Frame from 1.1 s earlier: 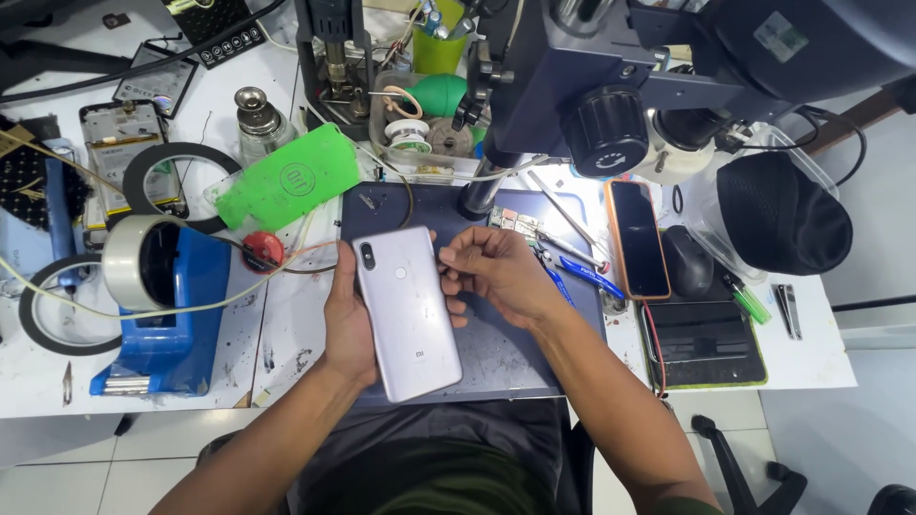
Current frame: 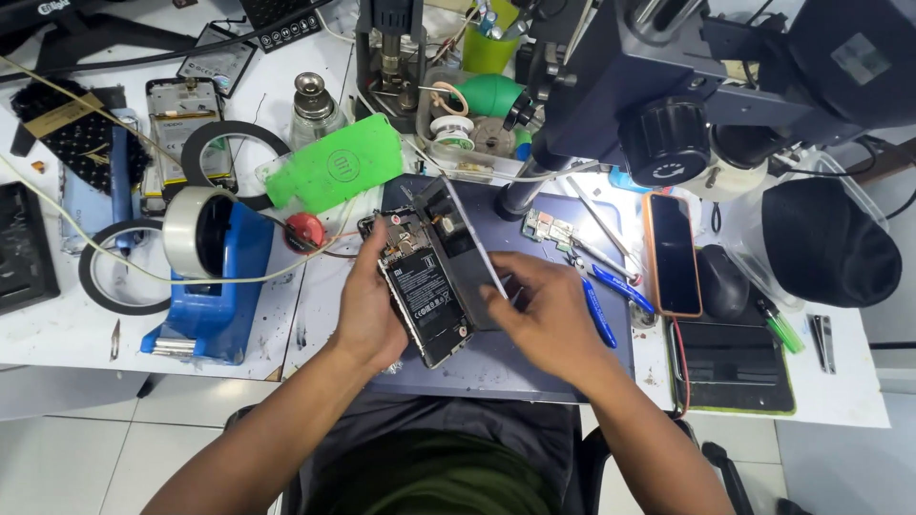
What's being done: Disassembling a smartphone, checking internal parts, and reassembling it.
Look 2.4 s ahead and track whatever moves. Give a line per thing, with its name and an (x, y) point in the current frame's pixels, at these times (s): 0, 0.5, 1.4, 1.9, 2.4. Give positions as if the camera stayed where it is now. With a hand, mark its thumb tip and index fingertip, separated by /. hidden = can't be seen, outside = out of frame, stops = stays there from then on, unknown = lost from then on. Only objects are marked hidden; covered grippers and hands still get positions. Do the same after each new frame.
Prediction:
smartphone body with black battery: (422, 290) (433, 304) (442, 322) (444, 325) (384, 277)
silver phone back cover: (462, 253) (487, 272) (471, 261) (492, 336) (496, 289)
left hand: (391, 220)/(438, 229) (397, 224)/(429, 227) (396, 245)/(454, 229) (398, 247)/(459, 238) (321, 209)/(385, 219)
right hand: (484, 292)/(474, 267) (492, 305)/(500, 248) (427, 314)/(413, 285) (433, 310)/(442, 242) (500, 277)/(507, 231)

